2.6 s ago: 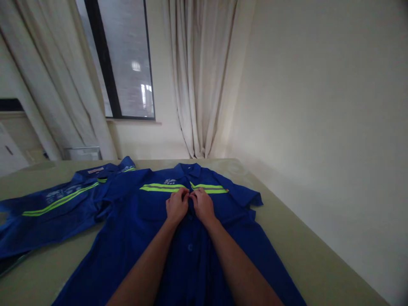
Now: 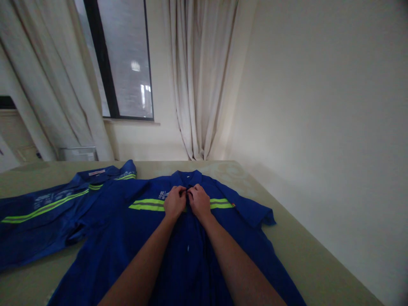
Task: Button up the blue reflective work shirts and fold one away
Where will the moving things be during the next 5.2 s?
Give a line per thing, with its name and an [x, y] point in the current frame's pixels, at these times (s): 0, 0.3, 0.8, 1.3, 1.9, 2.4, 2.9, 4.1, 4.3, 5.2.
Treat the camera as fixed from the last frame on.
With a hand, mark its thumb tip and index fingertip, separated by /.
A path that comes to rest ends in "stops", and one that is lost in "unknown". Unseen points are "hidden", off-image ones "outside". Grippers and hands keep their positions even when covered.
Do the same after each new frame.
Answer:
blue short-sleeved work shirt with reflective stripes: [187, 242] [187, 243] [187, 244] [186, 238] [192, 218] [199, 221] [191, 240] outside outside [192, 232]
left hand: [184, 192]/[186, 191] [183, 191]/[186, 190] [185, 194]/[190, 190] [196, 248]/[200, 220] [201, 227]/[201, 210] [194, 219]/[199, 212] outside/[144, 295] [100, 296]/[116, 262] outside [186, 221]/[192, 209]
right hand: [189, 193]/[187, 194] [188, 193]/[186, 196] [195, 191]/[194, 193] [196, 184]/[193, 182] [198, 187]/[194, 182] [211, 225]/[210, 210] [215, 230]/[210, 217] [292, 277]/[278, 250] [277, 291]/[261, 263] [261, 214]/[260, 216]

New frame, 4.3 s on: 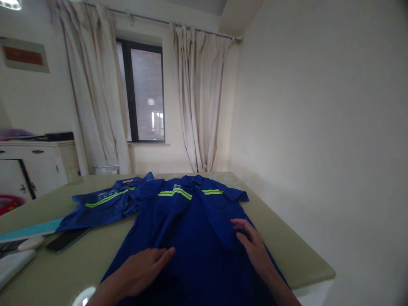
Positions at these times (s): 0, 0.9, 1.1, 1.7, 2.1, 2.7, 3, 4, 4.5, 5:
blue short-sleeved work shirt with reflective stripes: [194, 222] [194, 212] [193, 212] [142, 172] [123, 196] [124, 195] [124, 195] [195, 210] [194, 221] [192, 232]
left hand: [171, 247]/[167, 260] [191, 212]/[195, 205] [193, 211]/[196, 211] [138, 159]/[140, 158] [154, 210]/[157, 208] [185, 244]/[195, 232] [187, 244]/[196, 232] [199, 253]/[208, 245] [155, 211]/[153, 203] [185, 213]/[184, 197]
right hand: [237, 231]/[233, 222] [247, 208]/[247, 210] [244, 208]/[246, 210] [246, 208]/[247, 211] [242, 208]/[242, 209] unknown

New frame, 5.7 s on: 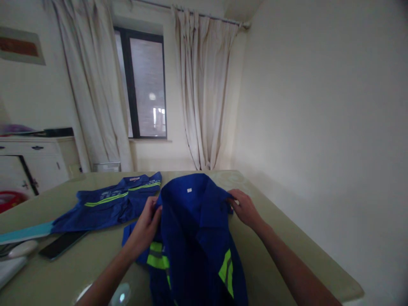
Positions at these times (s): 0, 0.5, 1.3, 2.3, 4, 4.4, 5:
blue short-sleeved work shirt with reflective stripes: [194, 259] [196, 235] [191, 216] [196, 222] [208, 224] [203, 232] [198, 222]
left hand: [164, 208]/[167, 197] [141, 173]/[138, 172] [159, 238]/[163, 227] [188, 245]/[186, 223] [183, 277]/[195, 249] [146, 261]/[154, 249] [177, 208]/[174, 198]
right hand: [226, 198]/[224, 199] [247, 172]/[250, 173] [223, 224]/[217, 207] [214, 240]/[213, 217] [242, 230]/[240, 218] [257, 207]/[253, 205] [232, 199]/[237, 193]

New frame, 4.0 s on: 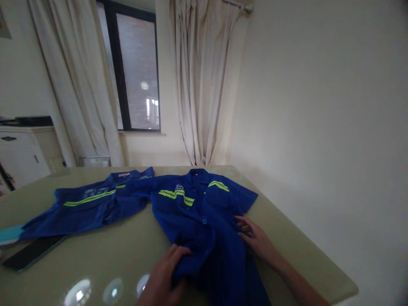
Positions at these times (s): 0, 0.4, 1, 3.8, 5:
blue short-sleeved work shirt with reflective stripes: [204, 225] [198, 237] [193, 223] [195, 220] hidden
left hand: [176, 282]/[189, 252] [135, 271]/[144, 254] [171, 206]/[167, 196] outside/[194, 270] unknown
right hand: [239, 230]/[237, 217] [255, 206]/[251, 203] [228, 196]/[233, 189] [246, 212]/[239, 211] [234, 239]/[232, 231]

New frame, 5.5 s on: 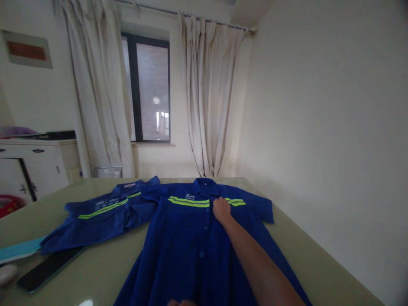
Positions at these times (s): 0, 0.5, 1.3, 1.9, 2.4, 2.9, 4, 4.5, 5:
blue short-sleeved work shirt with reflective stripes: [206, 235] [206, 235] [207, 228] [207, 227] [208, 230] [210, 237] [207, 244] [203, 223] [204, 225]
right hand: [217, 205]/[214, 204] [221, 184]/[220, 188] [211, 230]/[211, 221] [218, 198]/[215, 204] outside/[238, 293] outside/[245, 302] [218, 265]/[219, 246] [213, 236]/[213, 226] [226, 264]/[219, 258]

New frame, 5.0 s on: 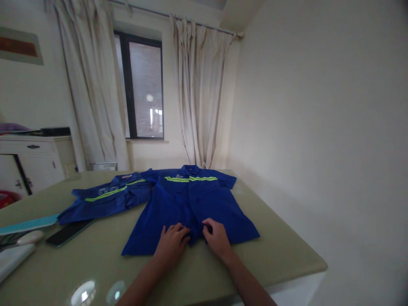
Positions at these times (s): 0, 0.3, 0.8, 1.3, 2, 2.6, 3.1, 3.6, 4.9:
left hand: [187, 236]/[191, 231] [195, 225]/[192, 226] [196, 236]/[203, 233] [195, 248]/[202, 235] [193, 233]/[196, 234] [191, 234]/[194, 234] [188, 234]/[186, 238] [189, 233]/[188, 237] [193, 231]/[193, 231]
right hand: [205, 227]/[201, 224] [210, 218]/[210, 216] [210, 217]/[210, 212] [214, 210]/[220, 207] [199, 221]/[201, 220] [196, 231]/[194, 229] [198, 231]/[193, 232] [199, 231]/[194, 232] [197, 230]/[196, 229]

